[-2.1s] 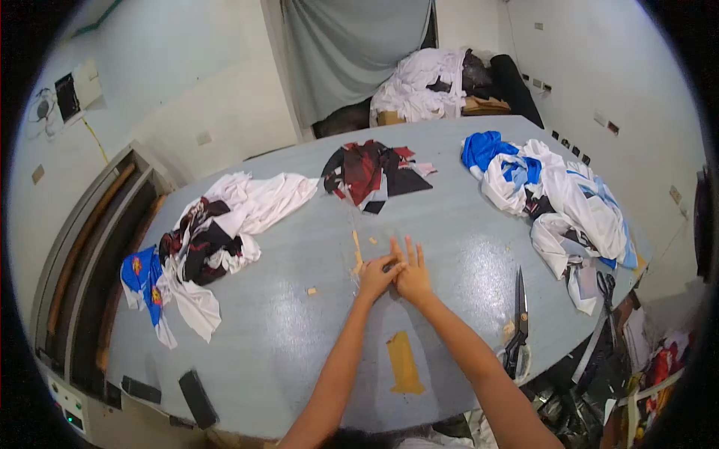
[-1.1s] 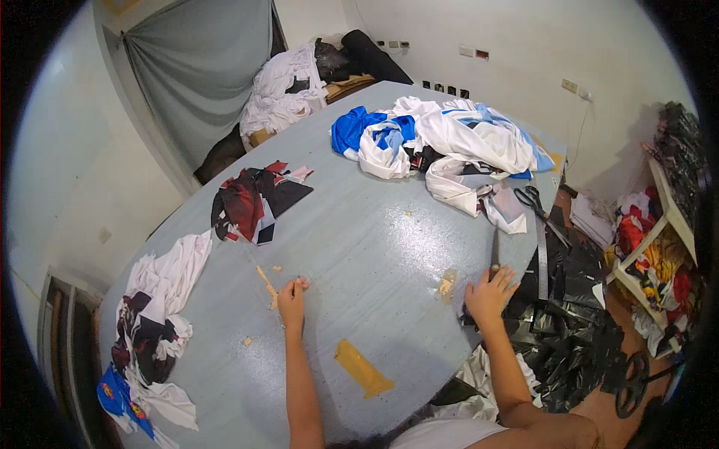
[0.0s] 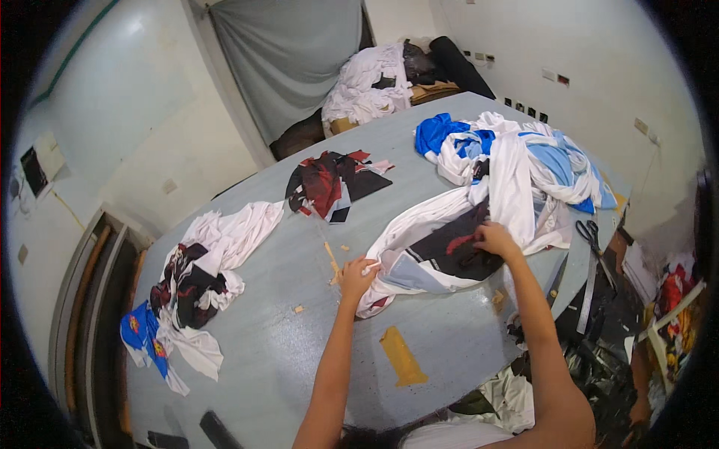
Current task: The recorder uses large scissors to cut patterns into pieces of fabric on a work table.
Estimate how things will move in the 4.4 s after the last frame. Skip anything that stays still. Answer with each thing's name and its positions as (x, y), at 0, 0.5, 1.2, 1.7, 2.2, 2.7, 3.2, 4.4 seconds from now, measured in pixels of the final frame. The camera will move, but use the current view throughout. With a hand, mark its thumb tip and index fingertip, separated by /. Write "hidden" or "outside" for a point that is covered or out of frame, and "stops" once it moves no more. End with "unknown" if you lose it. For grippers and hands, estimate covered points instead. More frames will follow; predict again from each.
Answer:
white fabric with maroon and black jersey print: (449, 245) (443, 249) (388, 343) (398, 348) (385, 334) (379, 295) (378, 310) (366, 323)
left hand: (375, 269)/(367, 259) (406, 265)/(396, 247) (256, 314)/(254, 302) (388, 304)/(356, 262) (249, 304)/(251, 307) (477, 314)/(476, 311) (329, 295)/(316, 281) (331, 325)/(302, 296)
right hand: (475, 251)/(479, 238) (485, 234)/(484, 233) (436, 319)/(439, 276) (402, 296)/(403, 267) (469, 301)/(472, 289) (312, 222)/(290, 203) (411, 394)/(394, 381) (488, 328)/(481, 329)

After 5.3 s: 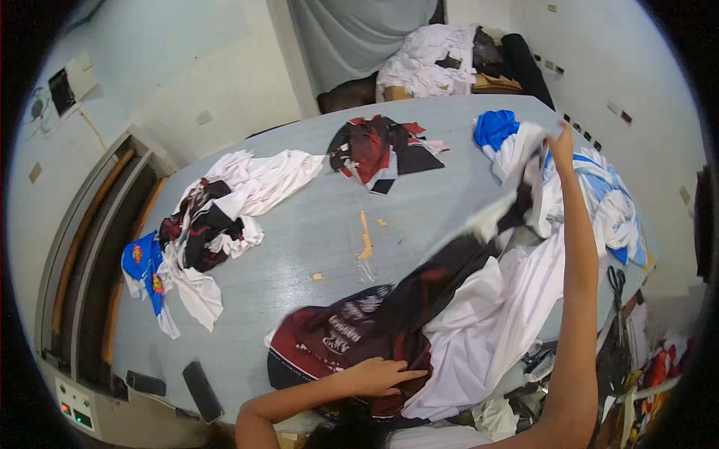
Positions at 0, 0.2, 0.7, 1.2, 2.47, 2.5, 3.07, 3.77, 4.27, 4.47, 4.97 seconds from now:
white fabric with maroon and black jersey print: (427, 314) (440, 298) (413, 280) (415, 282) (427, 290) (427, 292) (420, 292) (415, 291) (412, 293) stops
large scissors with white-wrapped handle: (546, 356) (546, 356) (546, 356) (546, 356) (561, 384) (560, 389) (473, 448) outside (452, 443) stops
left hand: (397, 396)/(426, 368) (428, 362)/(442, 337) (349, 255)/(341, 235) (427, 406)/(451, 381) (453, 365)/(468, 352) (453, 365)/(469, 352) (430, 394)/(444, 361) (429, 398)/(437, 349) stops
right hand: (542, 148)/(546, 134) (512, 166)/(516, 146) (491, 319)/(501, 294) (459, 324)/(462, 298) (565, 385)/(559, 396) (571, 390)/(561, 403) outside outside outside outside outside

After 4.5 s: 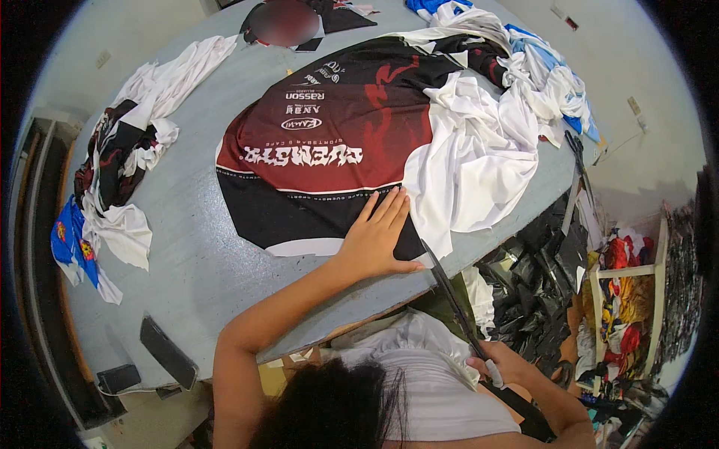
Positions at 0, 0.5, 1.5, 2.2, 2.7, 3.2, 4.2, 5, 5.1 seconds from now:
large scissors with white-wrapped handle: (461, 314) (460, 315) (454, 309) (447, 296) (442, 294) (435, 283) (421, 271) (431, 271) (442, 267)
right hand: (466, 361)/(474, 360) (465, 361)/(478, 363) (453, 351)/(469, 349) (442, 336)/(465, 342) (438, 333)/(456, 339) (431, 326)/(447, 340) (411, 305)/(428, 331) (454, 303)/(432, 321) (465, 298)/(441, 316)

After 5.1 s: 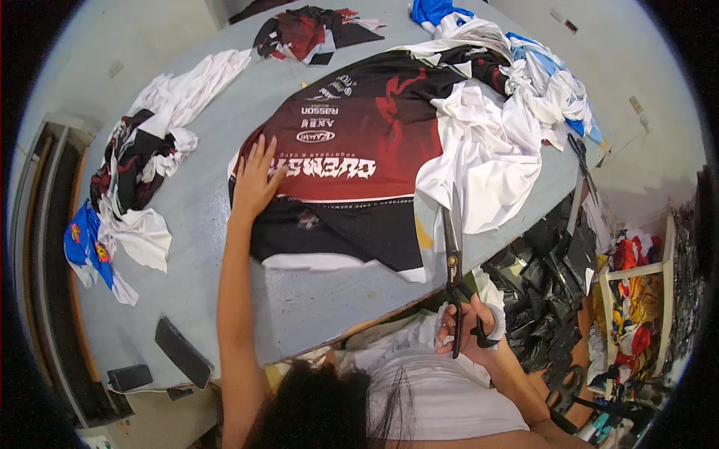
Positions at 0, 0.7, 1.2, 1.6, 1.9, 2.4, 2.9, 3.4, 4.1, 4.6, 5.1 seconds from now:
white fabric with maroon and black jersey print: (376, 144) (384, 153) (381, 161) (389, 163) (402, 142) (421, 141) (405, 145) (417, 149) (410, 144) (405, 147) (404, 144)
large scissors with white-wrapped handle: (453, 265) (477, 305) (503, 267) (505, 231) (506, 218) (505, 190) (517, 220) (500, 258) (480, 272) (465, 244) (462, 246)
left hand: (277, 166)/(260, 138) (424, 238)/(429, 222) (454, 258)/(455, 251) (428, 115)/(427, 102) (480, 153)/(483, 125) (499, 113)/(488, 96) (364, 86)/(338, 72) (471, 204)/(473, 167) (450, 205)/(461, 162) stops
right hand: (475, 294)/(453, 313) (510, 348)/(519, 353) (528, 299)/(514, 322) (498, 274)/(491, 278) (495, 263)/(501, 267) (506, 223)/(504, 236) (525, 242)/(521, 264) (500, 294)/(492, 308) (478, 309)/(477, 322) (452, 282)/(458, 303) (447, 279)/(448, 303)

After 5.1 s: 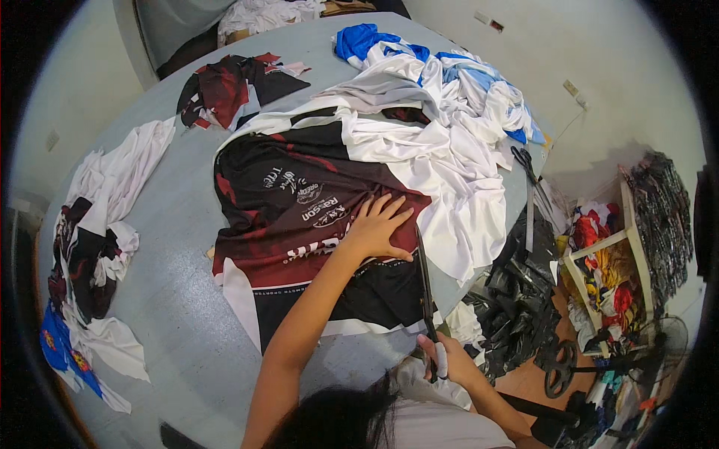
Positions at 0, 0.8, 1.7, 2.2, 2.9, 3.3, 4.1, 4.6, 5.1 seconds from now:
large scissors with white-wrapped handle: (427, 301) (423, 291) (419, 285) (419, 287) (421, 285) (425, 285) (423, 269) stops
right hand: (420, 338)/(426, 354) (417, 322)/(424, 345) (413, 310)/(414, 343) (410, 313)/(414, 341) (410, 314)/(416, 338) (422, 312)/(420, 342) (422, 289)/(423, 329) (420, 293)/(421, 328) (415, 295)/(423, 321)

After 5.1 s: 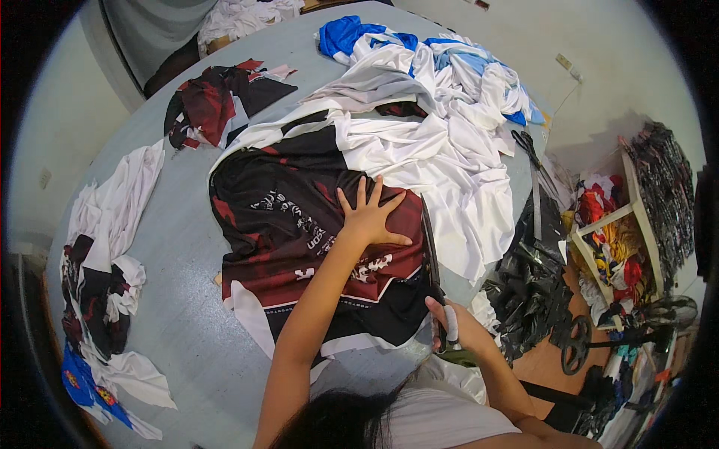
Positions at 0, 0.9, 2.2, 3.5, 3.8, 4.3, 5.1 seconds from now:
white fabric with maroon and black jersey print: (344, 215) (344, 216) (346, 237) stops
large scissors with white-wrapped handle: (433, 269) (443, 273) (459, 302) (455, 296) (453, 298) (446, 289) (437, 280)
right hand: (428, 300)/(437, 323) (447, 302)/(449, 326) (472, 342)/(481, 341) (467, 334)/(481, 328) (459, 330)/(476, 329) (456, 331)/(468, 327) (440, 316)/(458, 324)

